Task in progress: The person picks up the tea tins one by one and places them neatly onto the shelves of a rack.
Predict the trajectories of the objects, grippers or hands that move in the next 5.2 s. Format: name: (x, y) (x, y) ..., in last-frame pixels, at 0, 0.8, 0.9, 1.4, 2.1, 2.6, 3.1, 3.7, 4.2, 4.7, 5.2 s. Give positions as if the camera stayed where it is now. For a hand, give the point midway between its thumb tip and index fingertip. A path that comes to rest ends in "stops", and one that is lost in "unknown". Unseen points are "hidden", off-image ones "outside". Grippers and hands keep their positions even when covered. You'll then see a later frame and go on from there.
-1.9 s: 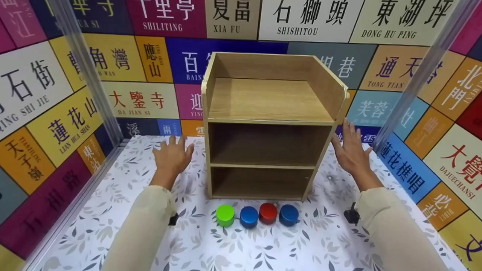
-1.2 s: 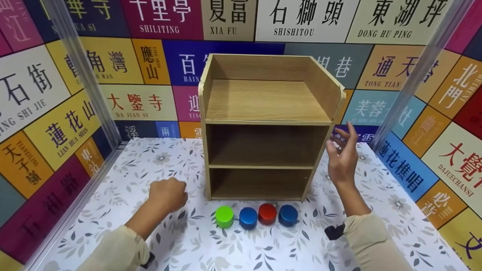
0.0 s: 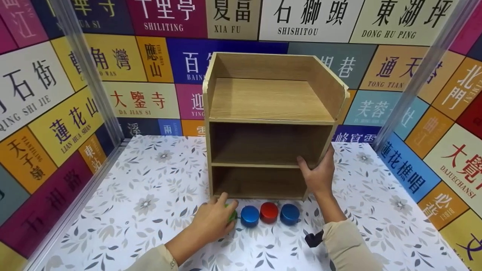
green round tea tin: (228, 215) (228, 215) (227, 216) (228, 215) (227, 208) (230, 199) (231, 185) (233, 163) (231, 151) (231, 132) (234, 114)
left hand: (241, 209) (238, 212) (237, 212) (238, 211) (238, 206) (241, 197) (241, 183) (245, 161) (244, 149) (245, 128) (246, 109)

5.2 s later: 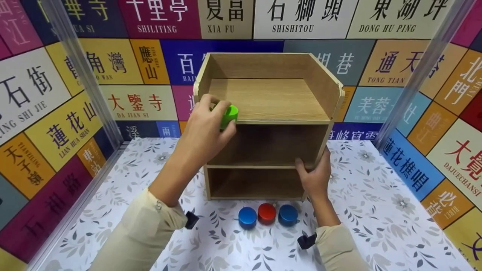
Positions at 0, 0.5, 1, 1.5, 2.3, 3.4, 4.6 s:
left hand: (237, 110) (236, 104) (236, 104) (235, 101) (259, 170) (258, 210) (257, 213)

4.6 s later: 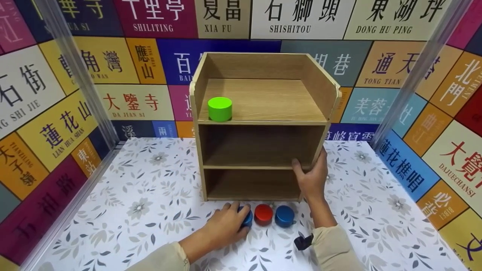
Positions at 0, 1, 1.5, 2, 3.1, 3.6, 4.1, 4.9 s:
blue round tea tin: (244, 217) (247, 211) (250, 197) (251, 179) (254, 136) (254, 122) (253, 113) (248, 111)
left hand: (254, 214) (254, 206) (258, 192) (259, 174) (261, 131) (262, 118) (262, 107) (257, 106)

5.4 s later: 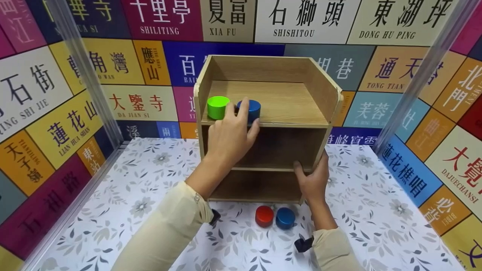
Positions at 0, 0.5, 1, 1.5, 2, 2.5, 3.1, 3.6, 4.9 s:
left hand: (258, 106) (258, 106) (257, 103) (261, 122) (270, 153) (276, 178) (276, 198) (276, 207) (270, 214)

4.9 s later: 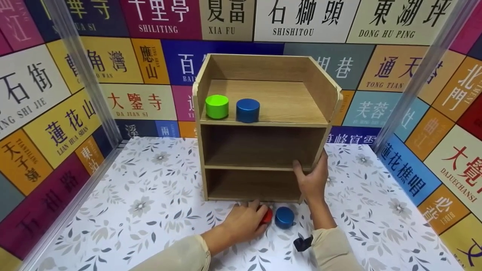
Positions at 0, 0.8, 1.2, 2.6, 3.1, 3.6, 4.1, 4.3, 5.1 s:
red round tea tin: (264, 216) (265, 212) (265, 199) (276, 165) (282, 152) (280, 136) (281, 126) (281, 123) (278, 116)
left hand: (269, 213) (272, 207) (272, 194) (282, 162) (288, 148) (285, 133) (287, 123) (287, 120) (285, 113)

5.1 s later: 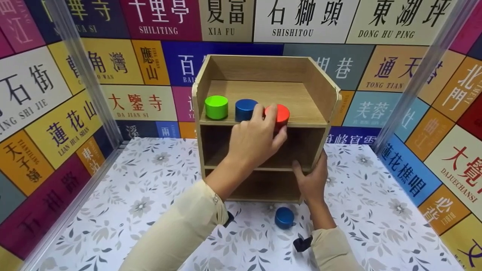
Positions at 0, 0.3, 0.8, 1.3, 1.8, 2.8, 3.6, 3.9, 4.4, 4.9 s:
left hand: (284, 113) (284, 112) (285, 109) (286, 106) (292, 108) (296, 172) (293, 211) (293, 213) stops

